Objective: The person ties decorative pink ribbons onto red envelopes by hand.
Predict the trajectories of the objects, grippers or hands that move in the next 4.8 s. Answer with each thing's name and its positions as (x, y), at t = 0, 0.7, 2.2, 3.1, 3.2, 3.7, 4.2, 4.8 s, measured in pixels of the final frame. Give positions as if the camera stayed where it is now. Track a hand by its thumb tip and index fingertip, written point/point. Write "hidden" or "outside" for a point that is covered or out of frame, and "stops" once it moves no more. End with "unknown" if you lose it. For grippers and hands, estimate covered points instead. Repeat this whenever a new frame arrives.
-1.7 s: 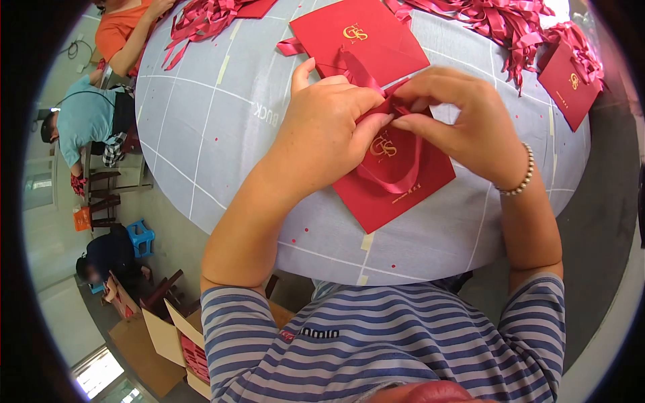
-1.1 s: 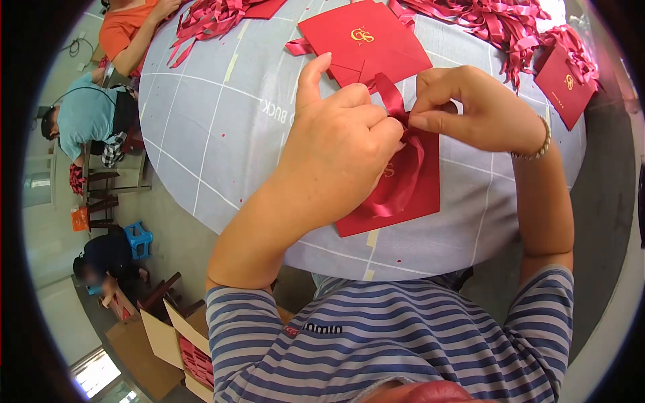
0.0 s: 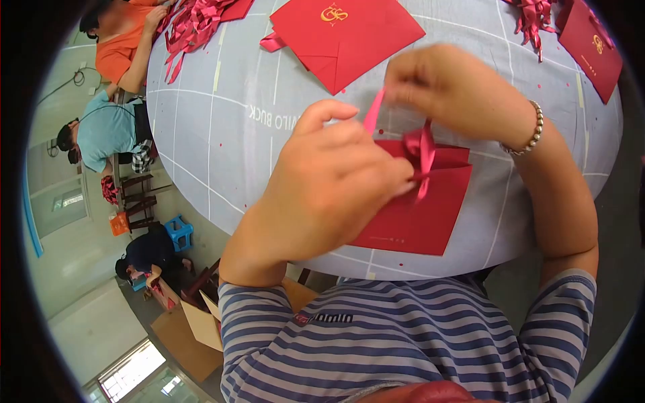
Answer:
red paper bag with gold logo: (418, 207) (405, 113) (602, 74) hidden hidden (600, 87) stops
red paper bag with gold logo: (343, 35) (343, 35) (343, 35) (343, 35) (343, 35) (330, 25) (351, 41) (405, 106)
pink satin ribbon: (423, 156) (354, 63) hidden hidden hidden hidden hidden hidden
left hand: (393, 185)/(399, 176) (350, 95)/(341, 63) (362, 104)/(357, 78) (362, 105)/(358, 79) (363, 106)/(359, 79) (346, 92)/(338, 71) (315, 59)/(254, 21) (354, 101)/(338, 67)
right hand: (389, 93)/(398, 94) (437, 78)/(479, 80) (533, 56)/(531, 21) unknown

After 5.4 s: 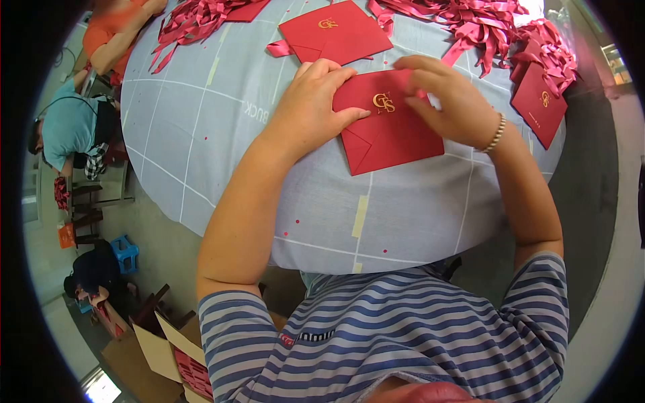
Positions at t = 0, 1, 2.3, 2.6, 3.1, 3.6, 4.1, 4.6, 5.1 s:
red paper bag with gold logo: (389, 123) (387, 136) (386, 133) (384, 133) (383, 129) (409, 130) (412, 132) (389, 137) (388, 143)
pink satin ribbon: (453, 52) (447, 61) (452, 69) (451, 73) (453, 70) (383, 94) (419, 110) (390, 115) (399, 125)
left hand: (362, 114)/(351, 75) (360, 117)/(345, 92) (356, 109)/(356, 90) (358, 110)/(359, 95) (359, 104)/(357, 88) (368, 106)/(373, 94) (371, 107)/(370, 96) (339, 101)/(342, 88) (372, 100)/(363, 97)
right hand: (412, 98)/(410, 91) (392, 93)/(397, 89) (379, 97)/(384, 96) (380, 104)/(385, 102) (378, 97)/(381, 98) (392, 92)/(396, 79) (378, 90)/(389, 90) (417, 42)/(428, 54) (431, 83)/(441, 92)

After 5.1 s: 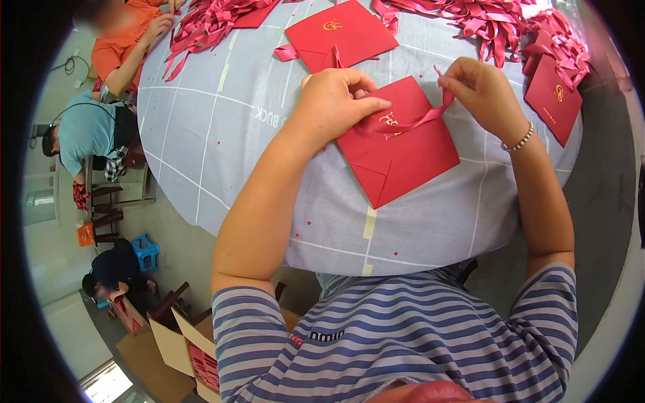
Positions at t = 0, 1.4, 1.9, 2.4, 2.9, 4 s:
red paper bag with gold logo: (397, 143) (388, 152) (400, 161) (405, 167) (406, 171) (408, 106)
pink satin ribbon: (408, 125) (381, 152) (404, 156) (409, 161) (409, 141) (344, 64)
left hand: (379, 101)/(370, 97) (376, 111)/(371, 106) (384, 126)/(385, 119) (383, 131)/(382, 133) (391, 136)/(393, 127) (304, 45)/(311, 38)
right hand: (438, 81)/(449, 89) (396, 96)/(395, 93) (407, 111)/(411, 98) (400, 107)/(411, 108) (365, 58)/(364, 76) (417, 27)/(412, 8)

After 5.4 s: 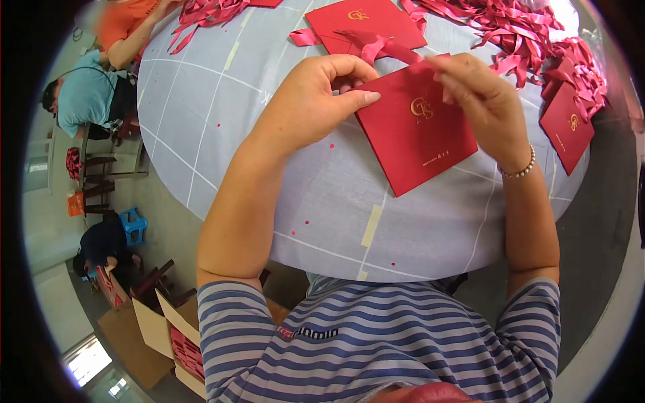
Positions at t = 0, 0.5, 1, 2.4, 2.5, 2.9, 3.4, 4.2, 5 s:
red paper bag with gold logo: (417, 126) (411, 131) (413, 136) (442, 152) (435, 147) (403, 144) (402, 152) stops
pink satin ribbon: (378, 47) (388, 53) (393, 57) (418, 67) (416, 72) (366, 51) (362, 48) (361, 56) (361, 56)
pink satin ribbon: (504, 65) (494, 75) (495, 77) (445, 111) (432, 138) (412, 112) (424, 117) (434, 122) (418, 140)
left hand: (372, 99)/(373, 89) (380, 107)/(380, 94) (387, 115)/(392, 96) (395, 131)/(390, 117) (391, 130)/(383, 112) (372, 75)/(356, 77) (403, 122)/(387, 93) (403, 139)/(384, 96) (397, 120)/(379, 104)
right hand: (443, 83)/(428, 61) (409, 103)/(409, 96) (409, 108)/(410, 104) (395, 41)/(401, 45) outside (463, 93)/(485, 120) (455, 97)/(475, 109) (446, 88)/(450, 95) (440, 86)/(421, 76)

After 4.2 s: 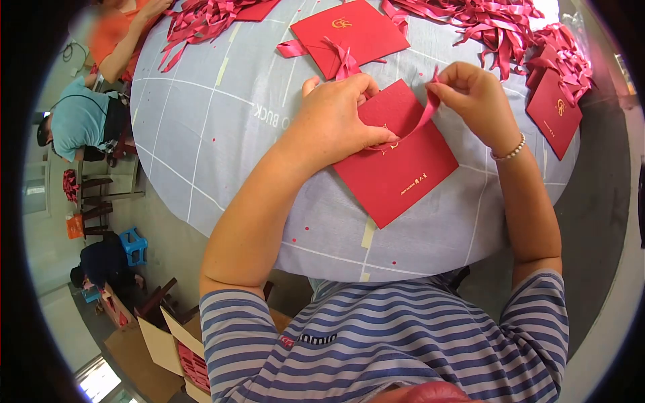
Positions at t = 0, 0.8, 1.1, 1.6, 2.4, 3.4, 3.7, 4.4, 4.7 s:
red paper bag with gold logo: (393, 156) (393, 152) (391, 153) (392, 159) (394, 158) (423, 175) (439, 194) (440, 147) (496, 108)
pink satin ribbon: (346, 63) (346, 64) (346, 64) (346, 64) (346, 65) (394, 101) (436, 133) (416, 68) (509, 35)
pink satin ribbon: (421, 121) (406, 140) (392, 137) (395, 145) (403, 145) (435, 114) (391, 121) (406, 118) (479, 70)
left hand: (392, 140)/(371, 100) (385, 122)/(367, 108) (386, 115)/(370, 107) (384, 119)/(375, 108) (374, 120)/(376, 115) (400, 148)/(414, 142) (419, 177)/(433, 161) (387, 112)/(398, 106) (381, 90)/(380, 54)
right hand: (430, 87)/(435, 93) (424, 85)/(405, 78) (406, 110)/(404, 105) (407, 110)/(409, 106) (406, 110)/(411, 97) (422, 53)/(412, 66) (406, 115)/(397, 114) (467, 43)/(455, 88) (533, 103)/(533, 108)

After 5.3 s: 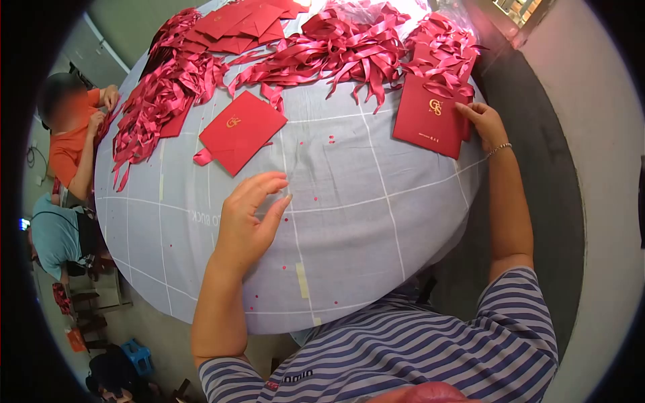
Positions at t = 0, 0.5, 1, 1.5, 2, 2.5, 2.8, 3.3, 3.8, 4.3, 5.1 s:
red paper bag with gold logo: (431, 115) (444, 76) (458, 86) (443, 95) stops
red paper bag with gold logo: (242, 131) (242, 131) (242, 131) (238, 132) (254, 177) (301, 205) (298, 205) (298, 207) (299, 207) (304, 217) (304, 220)
pink satin ribbon: (203, 157) (203, 157) (203, 157) (203, 157) (203, 157) (203, 157) (203, 157) (236, 149) (268, 123) stops
pink satin ribbon: hidden hidden hidden hidden hidden (262, 113) (253, 122) (260, 115) (308, 135) (288, 139) (294, 140)
left hand: (282, 201)/(283, 184) (288, 205)/(287, 189) (286, 207)/(284, 191) (266, 190)/(263, 182) (216, 163)/(190, 149) (268, 199)/(258, 177) (269, 204)/(253, 181) (272, 207)/(255, 182) (274, 209)/(266, 175) (270, 213)/(254, 198) (276, 206)/(269, 188)
right hand: (456, 105)/(460, 111) (474, 74)/(475, 77) (484, 77)/(485, 79) (294, 130)/(253, 113) (306, 180)/(254, 166) (294, 148)/(282, 136) (257, 125)/(253, 123) (288, 85)/(283, 74) (311, 122)/(307, 118) (281, 173)/(278, 171) (292, 180)/(289, 176)

